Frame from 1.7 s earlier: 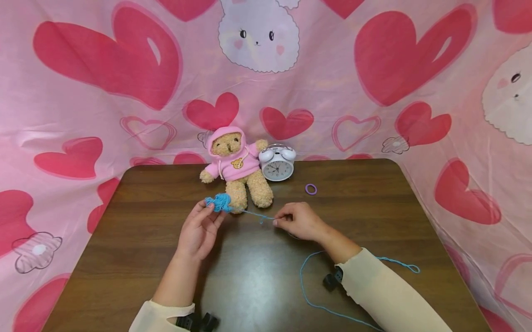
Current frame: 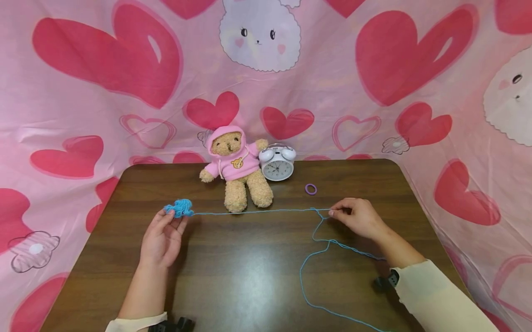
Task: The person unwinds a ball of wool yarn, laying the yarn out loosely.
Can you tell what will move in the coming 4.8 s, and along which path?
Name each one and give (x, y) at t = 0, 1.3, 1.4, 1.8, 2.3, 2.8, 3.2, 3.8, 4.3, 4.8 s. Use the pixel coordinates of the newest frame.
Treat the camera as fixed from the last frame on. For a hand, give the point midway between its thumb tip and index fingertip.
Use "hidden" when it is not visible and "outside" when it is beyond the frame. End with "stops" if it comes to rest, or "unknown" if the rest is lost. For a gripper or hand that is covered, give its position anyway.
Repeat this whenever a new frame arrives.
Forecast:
ball of blue wool yarn: (181, 208) (155, 213) (154, 213) (146, 214) (139, 215) (141, 216) (147, 214) (147, 214) (159, 211) (178, 207)
left hand: (169, 211) (141, 217) (139, 218) (131, 218) (121, 221) (125, 220) (131, 219) (131, 219) (143, 215) (165, 209)
right hand: (332, 214) (381, 211) (385, 212) (396, 212) (405, 214) (406, 214) (408, 212) (411, 208) (390, 203) (359, 200)

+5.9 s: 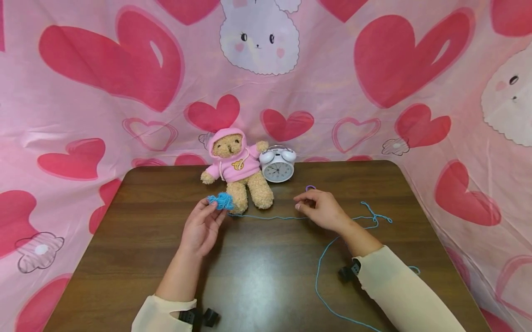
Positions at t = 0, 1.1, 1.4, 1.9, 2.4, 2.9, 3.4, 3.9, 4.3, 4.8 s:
ball of blue wool yarn: (223, 201) (252, 203) (251, 202) (242, 202) (233, 203) (220, 205) (208, 207) (197, 206) (188, 208) (174, 208)
left hand: (212, 202) (242, 204) (241, 203) (232, 202) (221, 204) (209, 206) (196, 208) (186, 208) (177, 210) (163, 211)
right hand: (297, 204) (262, 212) (264, 212) (275, 211) (288, 210) (304, 210) (320, 209) (336, 210) (351, 211) (371, 212)

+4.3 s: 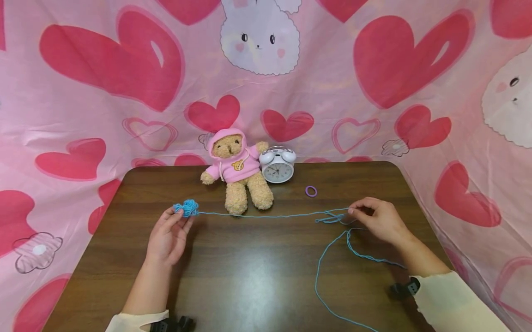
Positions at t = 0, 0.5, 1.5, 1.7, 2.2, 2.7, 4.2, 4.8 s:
ball of blue wool yarn: (188, 208) (174, 209) (142, 211) (136, 211) (129, 214) (131, 216) (158, 211) (172, 207)
left hand: (177, 211) (163, 211) (130, 216) (124, 217) (115, 220) (115, 220) (145, 214) (161, 210)
right hand: (351, 211) (371, 212) (395, 216) (397, 216) (405, 221) (411, 223) (401, 215) (371, 207)

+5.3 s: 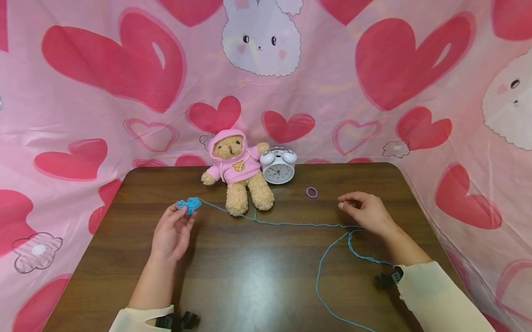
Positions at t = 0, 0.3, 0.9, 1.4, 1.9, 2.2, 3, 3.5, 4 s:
ball of blue wool yarn: (190, 205) (202, 203) (225, 203) (242, 205) (256, 209) (260, 210) (257, 210) (248, 210) (238, 209)
left hand: (181, 207) (192, 204) (216, 203) (234, 207) (248, 210) (251, 212) (249, 212) (241, 211) (228, 210)
right hand: (341, 204) (324, 203) (299, 208) (283, 210) (269, 208) (267, 209) (271, 212) (279, 216) (291, 216)

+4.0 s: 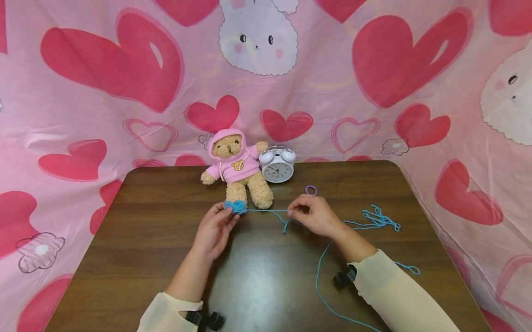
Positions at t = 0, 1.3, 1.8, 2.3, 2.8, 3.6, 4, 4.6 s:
ball of blue wool yarn: (237, 207) (201, 207) (191, 209) (180, 211) (168, 212) (157, 217) (155, 220) (153, 221)
left hand: (227, 209) (192, 210) (180, 211) (169, 213) (157, 214) (146, 218) (145, 218) (141, 218)
right hand: (290, 214) (325, 215) (344, 216) (361, 217) (381, 215) (395, 216) (397, 215) (408, 214)

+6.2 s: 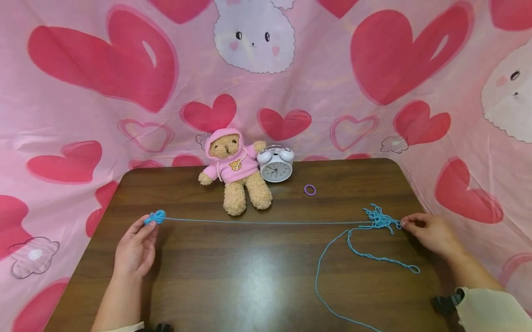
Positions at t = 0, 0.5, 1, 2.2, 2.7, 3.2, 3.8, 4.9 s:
ball of blue wool yarn: (156, 218) (164, 219) (174, 218) (199, 211) (211, 207) (221, 206) (230, 206) (220, 209)
left hand: (148, 220) (157, 218) (169, 214) (198, 209) (210, 207) (223, 207) (231, 207) (220, 208)
right hand: (406, 224) (410, 219) (389, 212) (317, 211) (289, 214) (267, 218) (251, 220) (280, 214)

